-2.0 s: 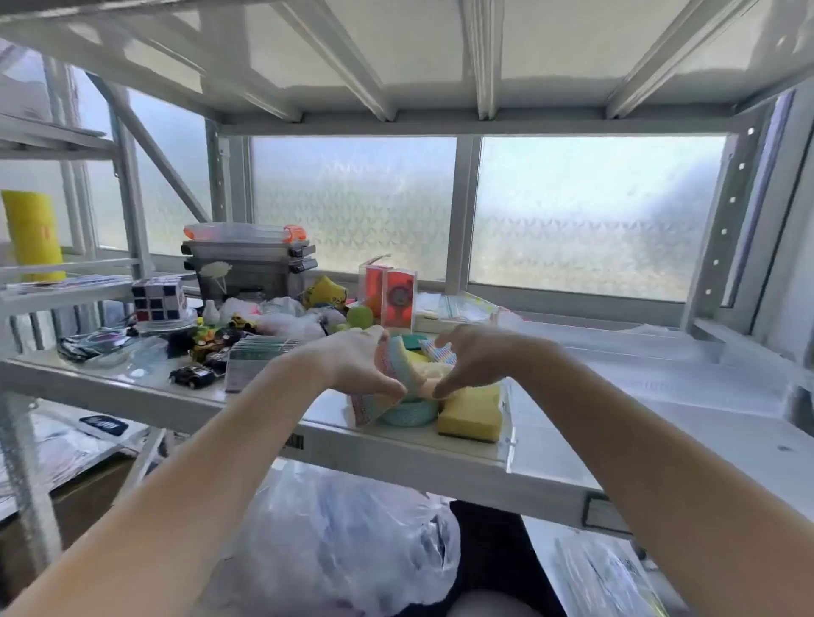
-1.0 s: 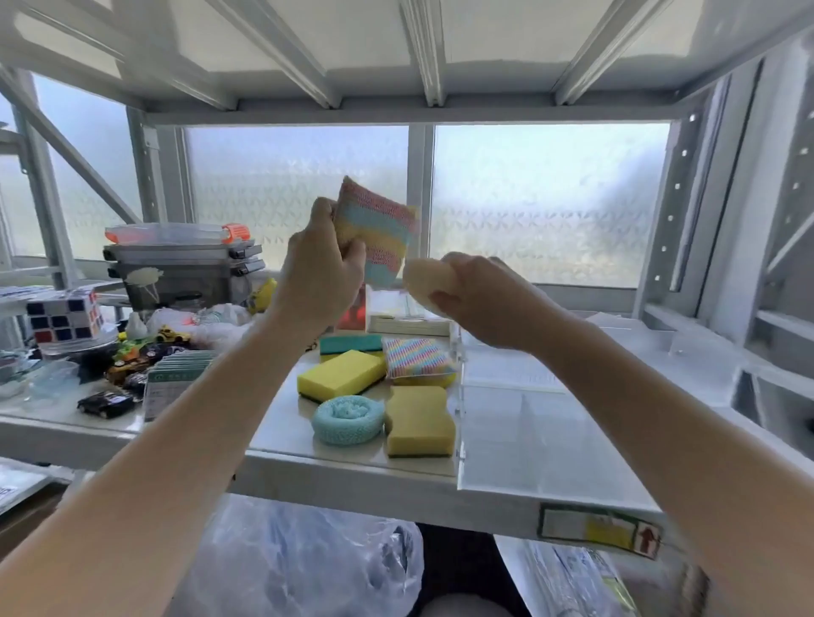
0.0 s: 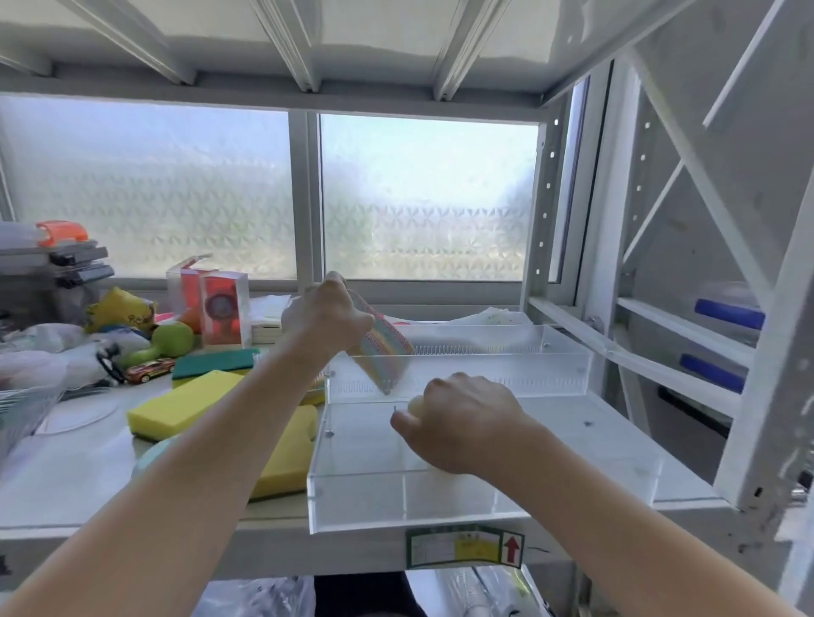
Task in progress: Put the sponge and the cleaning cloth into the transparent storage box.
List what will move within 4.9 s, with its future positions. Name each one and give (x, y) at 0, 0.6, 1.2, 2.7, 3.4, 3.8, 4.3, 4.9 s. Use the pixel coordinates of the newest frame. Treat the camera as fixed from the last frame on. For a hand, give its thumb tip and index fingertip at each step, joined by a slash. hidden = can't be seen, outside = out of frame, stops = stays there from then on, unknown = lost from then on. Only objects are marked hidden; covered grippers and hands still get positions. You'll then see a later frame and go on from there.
pastel wide-striped cleaning cloth: (375, 341) (361, 335) (347, 328) stops
rainbow fine-striped cleaning cloth: (290, 373) (290, 373) (297, 368) (375, 285) (390, 332) (402, 335) stops
cream round scrubber: (421, 413) (423, 445) stops
yellow wavy sponge: (289, 454) (289, 454) (269, 477) (577, 356) (585, 423) (574, 428) (592, 417) (592, 417)
yellow rectangular sponge: (186, 406) (186, 406) (186, 406) (186, 406) (186, 406) (186, 406) (186, 406) (184, 387)
left hand: (364, 316)/(344, 286) (264, 277)/(229, 245) (300, 362)/(267, 317) (376, 270)/(329, 253) (386, 315)/(347, 284) (397, 323)/(362, 290) (247, 285)/(200, 236) (223, 404)/(177, 355)
right hand: (400, 403)/(432, 423) (271, 351)/(303, 324) (261, 443)/(279, 414) (532, 291)/(569, 274) (568, 349)/(612, 334) (590, 357)/(613, 356) (383, 327)/(415, 285) (119, 483)/(194, 417)

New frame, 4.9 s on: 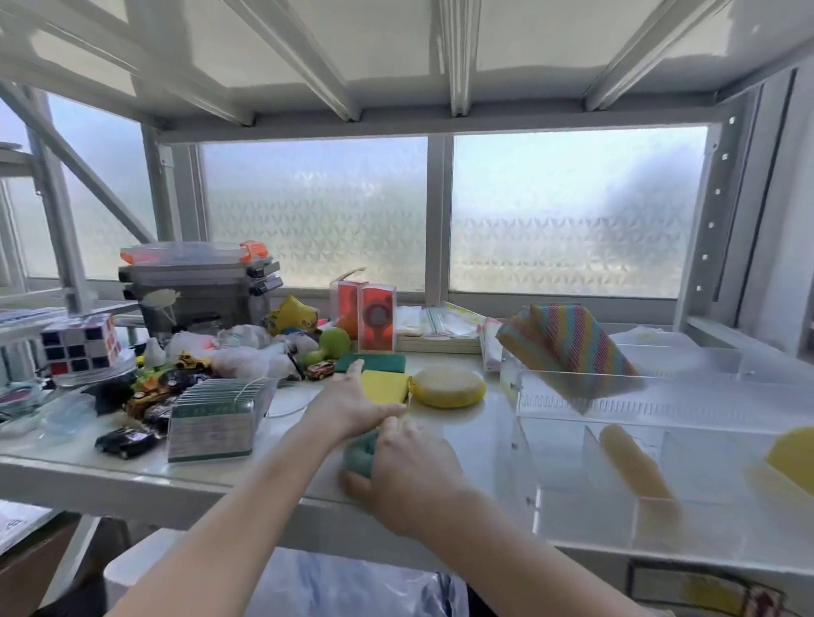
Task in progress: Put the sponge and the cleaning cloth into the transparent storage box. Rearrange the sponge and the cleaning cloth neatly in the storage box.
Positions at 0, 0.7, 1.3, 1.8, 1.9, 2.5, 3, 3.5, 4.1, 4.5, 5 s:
teal round scrubber: (362, 455) (472, 352) (737, 394) (724, 470) (718, 468) stops
yellow rectangular sponge: (382, 388) (412, 266) (654, 256) (649, 276) (651, 279) (714, 338) (721, 357) stops
green-topped yellow sponge: (371, 364) (371, 364) (371, 364) (371, 364) (371, 364) (371, 364) (371, 364) (371, 364) (383, 370) (382, 379) (383, 351)
oval silver and yellow scrubber: (448, 388) (448, 388) (448, 388) (448, 388) (448, 388) (448, 388) (448, 388) (448, 388) (442, 397) (444, 384) (448, 362)
left hand: (404, 407)/(357, 358) (430, 283)/(371, 234) (683, 284)/(597, 222) (689, 305)/(601, 245) (694, 308)/(604, 246) (784, 375)/(657, 284) (609, 291)/(521, 244) (368, 373)/(351, 330) (379, 386)/(376, 344) (386, 393)/(368, 357) (406, 367)/(381, 333)
right hand: (346, 468)/(388, 416) (443, 369)/(481, 317) (718, 409)/(717, 344) (729, 429)/(712, 394) (761, 423)/(742, 385) outside/(803, 392) (715, 416)/(709, 377) (434, 384)/(437, 352) (433, 406)/(430, 395) (429, 385)/(421, 372) (456, 324)/(435, 310)

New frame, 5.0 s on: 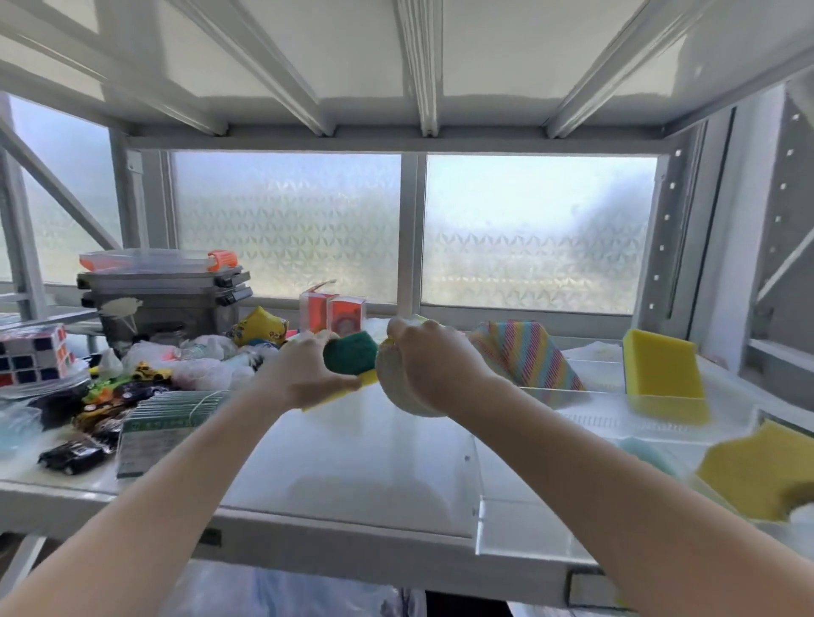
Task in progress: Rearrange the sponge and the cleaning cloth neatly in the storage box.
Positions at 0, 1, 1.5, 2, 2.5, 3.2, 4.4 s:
green-topped yellow sponge: (345, 364) (566, 322) (524, 296) (456, 288) (451, 299) (480, 297) (680, 333)
oval silver and yellow scrubber: (404, 375) (686, 345) (607, 378) (524, 442) (512, 467) (527, 442) (527, 442)
left hand: (365, 380)/(345, 346) (580, 341)/(547, 281) (536, 307)/(495, 264) (465, 299)/(429, 263) (459, 310)/(424, 275) (489, 307)/(454, 268) (729, 350)/(622, 309)
right hand: (412, 339)/(394, 325) (726, 309)/(678, 271) (630, 341)/(587, 306) (505, 392)/(474, 409) (484, 423)/(451, 436) (536, 410)/(491, 372) outside/(801, 428)

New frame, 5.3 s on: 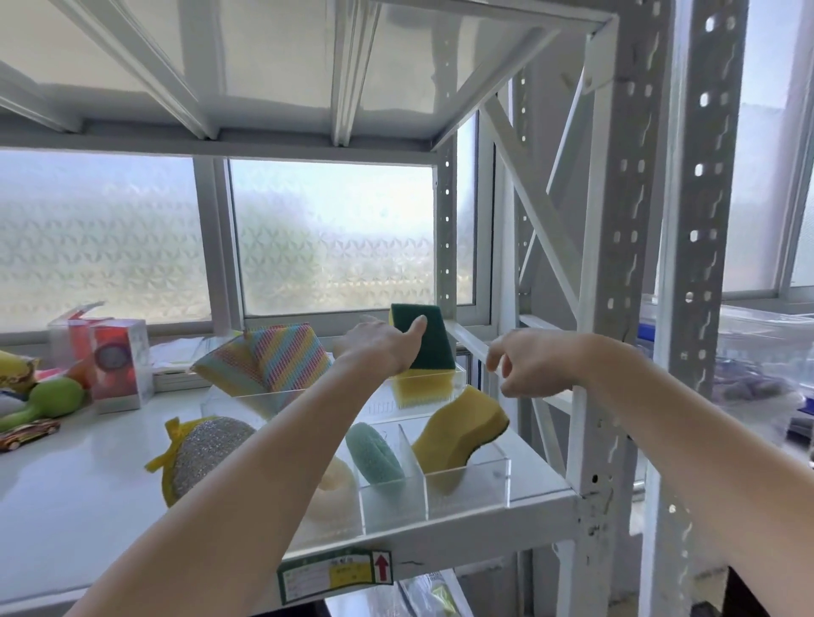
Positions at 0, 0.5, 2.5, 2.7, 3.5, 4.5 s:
yellow rectangular sponge: (422, 384) (422, 384) (398, 320) (396, 319) (392, 319) (403, 345)
green-topped yellow sponge: (422, 337) (427, 343) (430, 360) (429, 359) (405, 354) (413, 379)
left hand: (423, 316)/(366, 331) (402, 298)/(370, 311) unknown
right hand: (501, 385)/(484, 366) (409, 303)/(445, 294) (437, 348)/(433, 315) (436, 347)/(431, 317) (422, 362)/(419, 307) (439, 366)/(421, 342)

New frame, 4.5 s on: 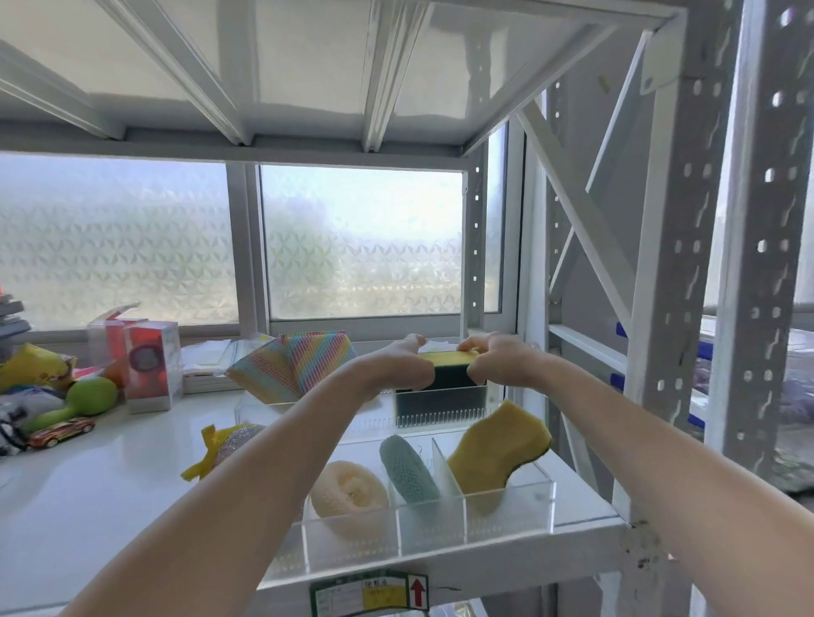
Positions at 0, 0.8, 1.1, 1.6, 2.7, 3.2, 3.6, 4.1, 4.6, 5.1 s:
pastel wide-striped cleaning cloth: (262, 373) (262, 373) (262, 373) (269, 377) (278, 379) (272, 401) (270, 402) (271, 401) hidden hidden
rainbow fine-striped cleaning cloth: (318, 360) (318, 360) (318, 360) (294, 376) (291, 375) (293, 390) (293, 394) (297, 393) stops
left hand: (417, 383)/(426, 343) (422, 382)/(432, 348) (413, 362)/(411, 326) (262, 356)/(235, 339) (286, 363)/(296, 307) (293, 363)/(309, 358) (284, 370)/(307, 371) (286, 366)/(302, 361) (294, 345)/(306, 332) (417, 379)/(430, 354)
right hand: (472, 377)/(452, 352) (473, 370)/(440, 348) (466, 352)/(435, 322) (302, 378)/(324, 352) (325, 366)/(318, 370) (339, 368)/(333, 364) (343, 375)/(343, 375) (336, 370)/(329, 352) (363, 348)/(350, 319) (474, 365)/(456, 334)

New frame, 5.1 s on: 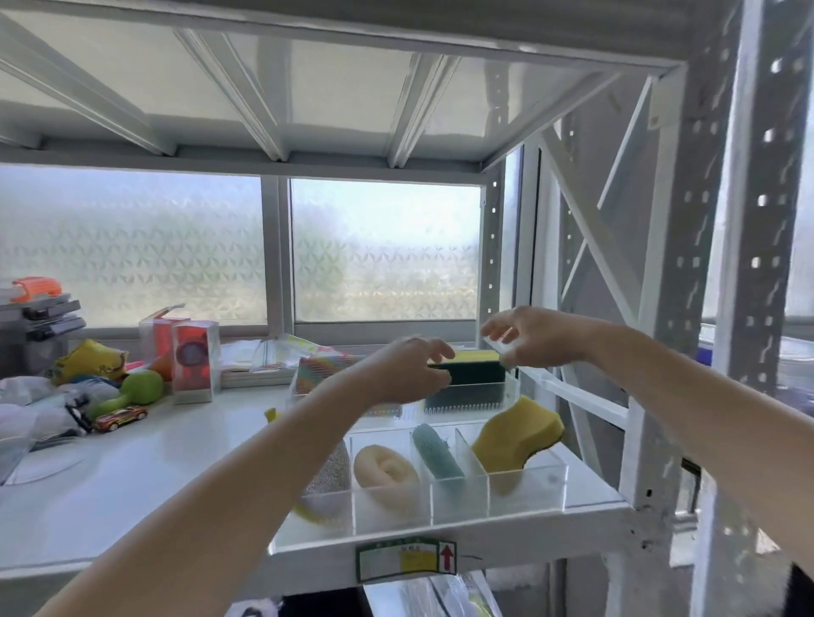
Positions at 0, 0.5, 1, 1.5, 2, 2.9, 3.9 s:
teal round scrubber: (438, 457) (438, 457) (463, 456) (453, 459) (454, 456) (455, 457) (454, 463)
left hand: (445, 374)/(454, 352) (462, 421)/(458, 391) (487, 438)/(476, 392) (491, 444)/(481, 413) (489, 456)/(476, 425) (476, 462)/(464, 421) (483, 472)/(464, 412)
right hand: (494, 363)/(477, 335) (520, 418)/(527, 395) (524, 413)/(527, 424) (524, 406)/(523, 417) (524, 407)/(521, 409) (524, 411)/(526, 409) (523, 402)/(535, 396)

